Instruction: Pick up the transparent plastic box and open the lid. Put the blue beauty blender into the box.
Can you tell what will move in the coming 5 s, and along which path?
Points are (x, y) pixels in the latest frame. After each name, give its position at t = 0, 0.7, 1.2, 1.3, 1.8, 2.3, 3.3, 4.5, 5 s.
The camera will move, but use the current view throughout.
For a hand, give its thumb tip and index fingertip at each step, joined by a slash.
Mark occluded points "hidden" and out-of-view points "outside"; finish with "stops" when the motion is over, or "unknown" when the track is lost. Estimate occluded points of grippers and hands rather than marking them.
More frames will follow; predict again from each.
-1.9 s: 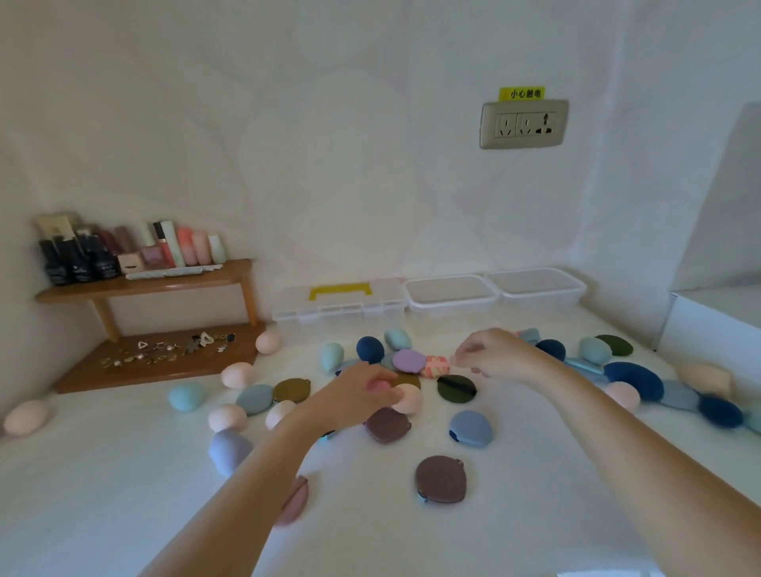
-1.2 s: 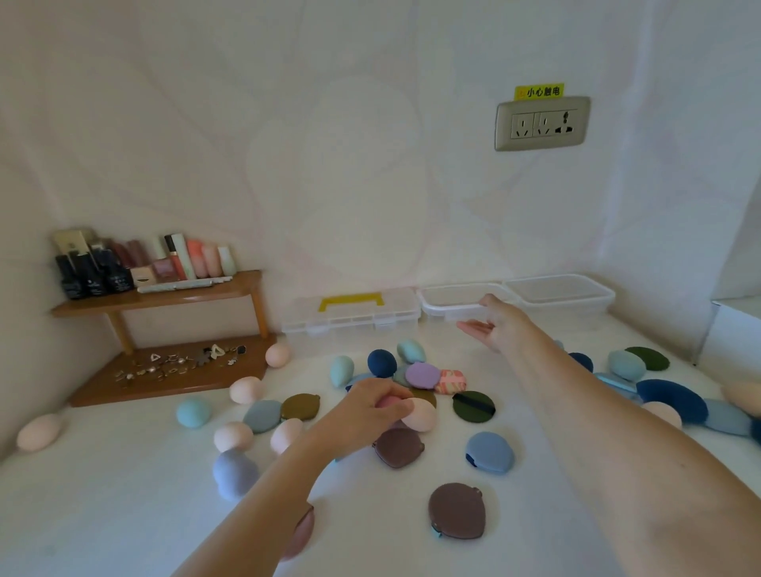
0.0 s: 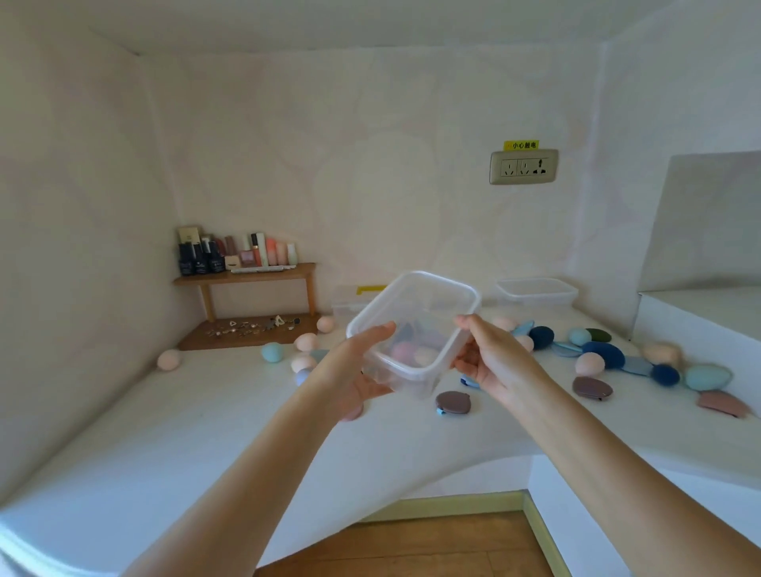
clear plastic box with hinged lid: (413, 333) (377, 433) (397, 429) (396, 429) (401, 425) (369, 422) (216, 421) (232, 397) (275, 422)
mint blue beauty blender: (272, 352) (272, 352) (272, 352) (272, 352) (272, 352) (272, 352) (272, 352) (276, 320) (245, 418)
left hand: (399, 331)/(393, 332) (335, 414)/(348, 423) (371, 396)/(362, 395) (409, 407)/(380, 390) (398, 415)/(389, 379) (256, 364)/(279, 374) (218, 375)/(213, 360) (164, 392)/(169, 353) (214, 408)/(213, 391)
right hand: (453, 320)/(458, 334) (419, 457)/(440, 446) (428, 434)/(457, 401) (422, 427)/(452, 391) (449, 417)/(431, 390) (431, 425)/(428, 411) (259, 407)/(266, 396) (262, 326)/(271, 308) (237, 437)/(229, 411)

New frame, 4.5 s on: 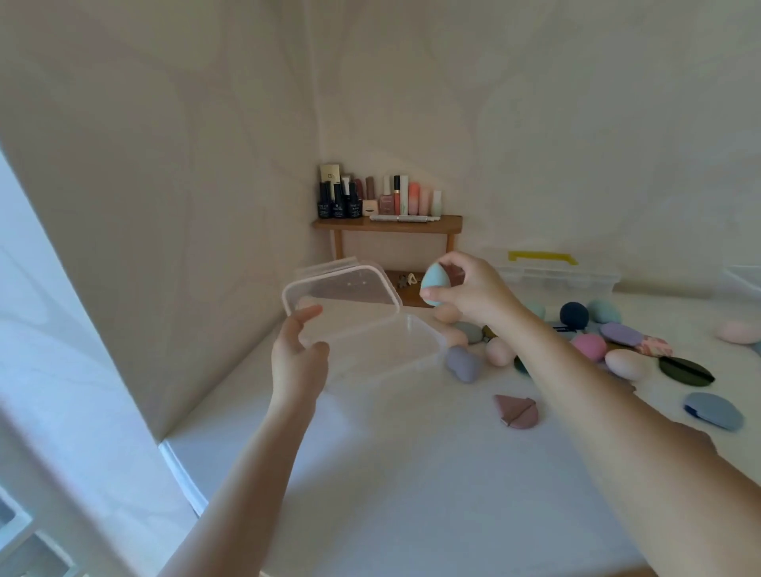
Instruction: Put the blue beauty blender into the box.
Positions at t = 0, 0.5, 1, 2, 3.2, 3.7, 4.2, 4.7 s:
clear plastic box with hinged lid: (375, 363) (427, 408) (456, 414) (488, 380) (492, 386) (495, 403) (496, 405) (508, 412)
mint blue beauty blender: (434, 283) (404, 400) (399, 403) (432, 378) (436, 379) (441, 388) (444, 387) (459, 404)
mint blue beauty blender: (535, 312) (535, 312) (535, 312) (535, 312) (513, 312) (477, 387) (477, 385) (489, 395)
left hand: (315, 350)/(322, 307) (371, 382)/(369, 361) (401, 391)/(395, 376) (431, 374)/(437, 358) (436, 370)/(438, 357) (446, 381)/(441, 362) (453, 370)/(429, 356) (478, 357)/(476, 384)
right hand: (420, 290)/(429, 269) (400, 427)/(390, 391) (411, 427)/(402, 400) (571, 289)/(547, 287) (504, 305)/(505, 300) (472, 377)/(483, 381) (477, 373)/(472, 369) (496, 364)/(476, 375)

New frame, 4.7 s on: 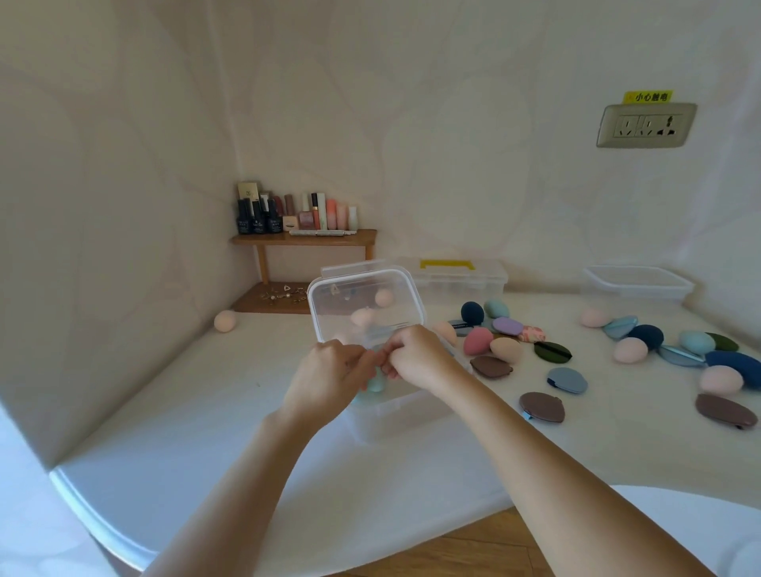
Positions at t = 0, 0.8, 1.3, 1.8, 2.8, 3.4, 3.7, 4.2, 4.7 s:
clear plastic box with hinged lid: (398, 396) (407, 379) (410, 374) (412, 375) (442, 431) (464, 441) (486, 436) (532, 423) (548, 402)
mint blue beauty blender: (361, 395) hidden hidden hidden (394, 435) (415, 427) (438, 428) (480, 426) (492, 411)
mint blue beauty blender: (376, 381) (394, 368) (395, 355) (402, 355) (438, 418) (490, 426) (490, 426) (555, 405) (568, 382)
mint blue beauty blender: (496, 309) (494, 307) (494, 306) (441, 297) (453, 411) (476, 418) (495, 410) (543, 402) (554, 390)
left hand: (371, 350)/(373, 375) (389, 349)/(383, 357) (396, 354)/(389, 353) (399, 359)/(387, 320) (420, 399)/(423, 354) (417, 405)/(456, 359) (444, 400)/(498, 353) (500, 395)/(555, 384) (510, 382)/(562, 379)
right hand: (394, 357)/(376, 368) (497, 303)/(490, 285) (497, 318)/(494, 313) (432, 304)/(447, 285) (453, 423)/(455, 392) (475, 428)/(489, 415) (496, 413)/(499, 409) (559, 401)/(570, 398) (663, 323)/(674, 311)

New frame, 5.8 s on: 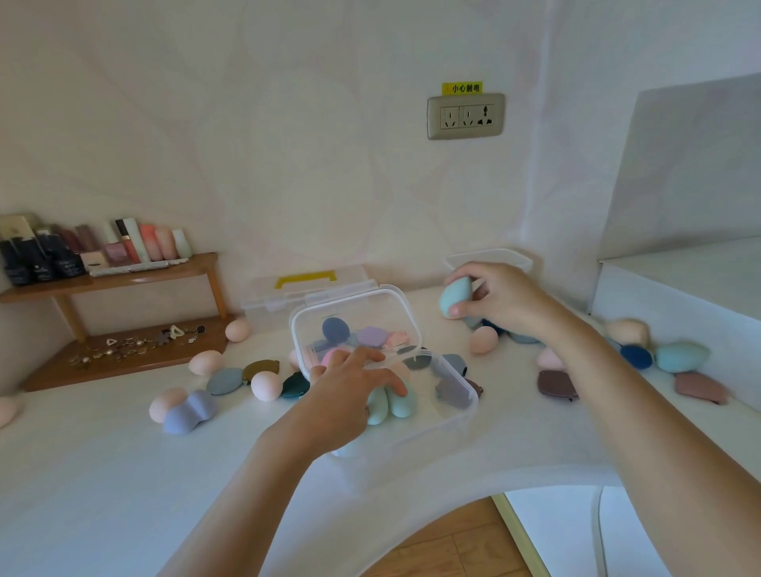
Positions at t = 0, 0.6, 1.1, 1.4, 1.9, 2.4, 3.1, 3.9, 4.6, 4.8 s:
clear plastic box with hinged lid: (398, 416) (400, 433) (405, 441) (407, 444) (421, 421) (426, 417) (413, 422) (320, 472) (305, 484) (307, 485)
mint blue beauty blender: (346, 446) (351, 455) (355, 458) (358, 460) hidden hidden (366, 447) (268, 488) (250, 476) (240, 479)
mint blue beauty blender: (376, 406) (378, 421) (383, 430) (387, 430) (402, 413) (407, 408) (391, 414) (372, 400) stops
mint blue beauty blender: (401, 400) (404, 416) (410, 428) (414, 429) (431, 412) (441, 408) (426, 420) hidden hidden hidden
mint blue beauty blender: (457, 296) (429, 392) (434, 390) (436, 397) (431, 379) stops
mint blue beauty blender: (681, 357) (681, 357) (681, 357) (681, 357) (681, 357) (662, 357) (511, 347) (333, 435) (262, 515) (257, 514)
left hand: (362, 401)/(408, 383) (363, 411)/(413, 393) (369, 417)/(423, 402) (375, 418)/(428, 402) (387, 403)/(433, 390) (400, 401)/(441, 385) (382, 409)/(425, 396) (280, 468)/(327, 415) (263, 481)/(287, 410) (259, 470)/(280, 412)
right hand: (448, 312)/(445, 285) (444, 395)/(412, 373) (445, 396)/(419, 369) (442, 397)/(440, 405) (622, 343)/(627, 332) (668, 378)/(691, 353) (507, 358)/(498, 331) (328, 451)/(319, 414) (262, 527)/(261, 492) (268, 520)/(248, 495)

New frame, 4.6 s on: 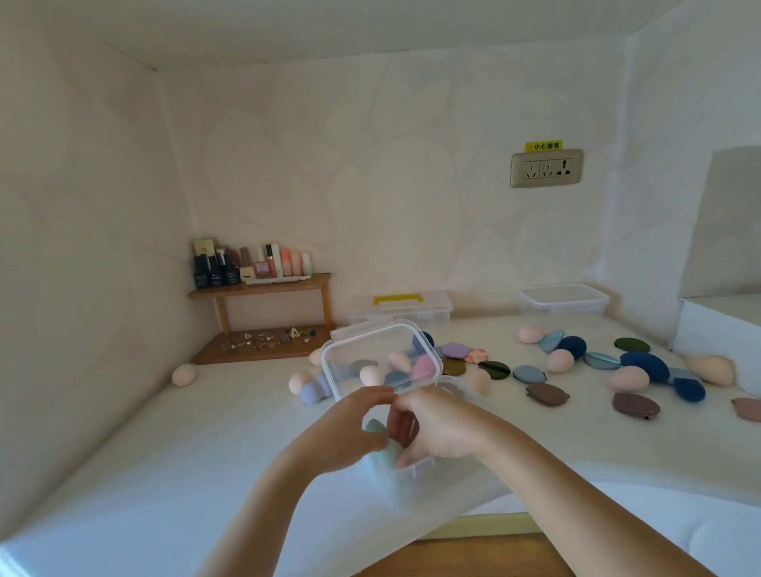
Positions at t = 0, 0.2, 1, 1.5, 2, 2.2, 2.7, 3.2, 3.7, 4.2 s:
clear plastic box with hinged lid: (414, 443) (415, 443) (414, 438) (456, 432) (480, 410) (484, 406) (490, 403) (487, 400) (485, 408) (483, 411)
mint blue beauty blender: (375, 429) (368, 431) (397, 422) (415, 417) (436, 399) (439, 396) (443, 392) (443, 391) hidden hidden
mint blue beauty blender: (388, 453) (382, 454) (404, 421) (421, 444) (437, 427) (442, 422) (446, 417) (451, 417) hidden hidden
dark blue beauty blender: (644, 366) (644, 366) (644, 366) (644, 366) (644, 366) (644, 366) (618, 347) (607, 302) (487, 379) (471, 390)
left hand: (384, 434)/(401, 387) (381, 426)/(396, 388) (389, 441)/(404, 394) (439, 436)/(443, 384) (446, 413)/(462, 368) (450, 409)/(466, 364) (453, 405)/(472, 363) (453, 404)/(470, 361) (461, 411)/(468, 364) (462, 411)/(471, 369)
right hand: (389, 461)/(385, 439) (390, 459)/(374, 442) (411, 410)/(412, 399) (436, 436)/(430, 448) (593, 328)/(600, 322) (615, 355)/(645, 354) (621, 360)/(631, 348) (597, 308)/(604, 301) (467, 411)/(476, 389) (464, 421)/(467, 394)

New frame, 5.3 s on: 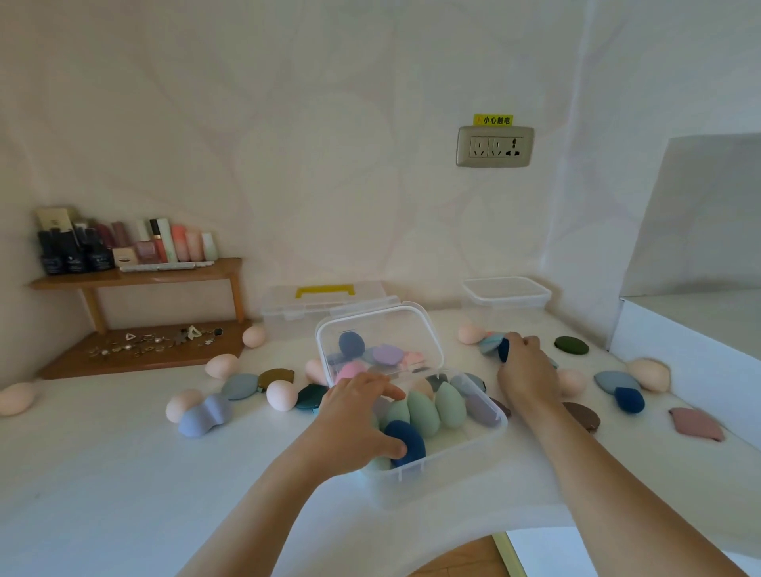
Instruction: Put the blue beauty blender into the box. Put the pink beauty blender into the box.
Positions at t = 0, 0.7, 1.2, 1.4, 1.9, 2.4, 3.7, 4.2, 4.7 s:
clear plastic box with hinged lid: (426, 434) (427, 434) (426, 437) (427, 438) (423, 438) (429, 440) (257, 471) (250, 442) (255, 440)
dark blue beauty blender: (404, 444) (404, 442) (404, 443) (404, 444) (405, 444) (421, 446) (223, 494) (213, 455) (214, 447)
dark blue beauty blender: (505, 349) (504, 320) (436, 383) (441, 422) (432, 429) (452, 439) (277, 471) (266, 440) (266, 437)
pale pink beauty blender: (517, 382) (517, 382) (517, 382) (517, 382) (517, 382) (517, 382) (419, 361) hidden hidden
left hand: (407, 440)/(407, 388) (408, 437)/(408, 388) (407, 439)/(406, 391) (408, 439)/(406, 392) (412, 438)/(419, 386) (432, 435)/(452, 416) (249, 477)/(276, 451) (241, 442)/(258, 422) (242, 436)/(260, 414)
right hand: (514, 363)/(509, 343) (490, 332)/(513, 305) (436, 402)/(412, 364) (442, 439)/(423, 404) (434, 438)/(426, 409) (518, 454)/(509, 394) (404, 367)/(416, 344) (391, 335)/(410, 334) (349, 341)/(350, 326)

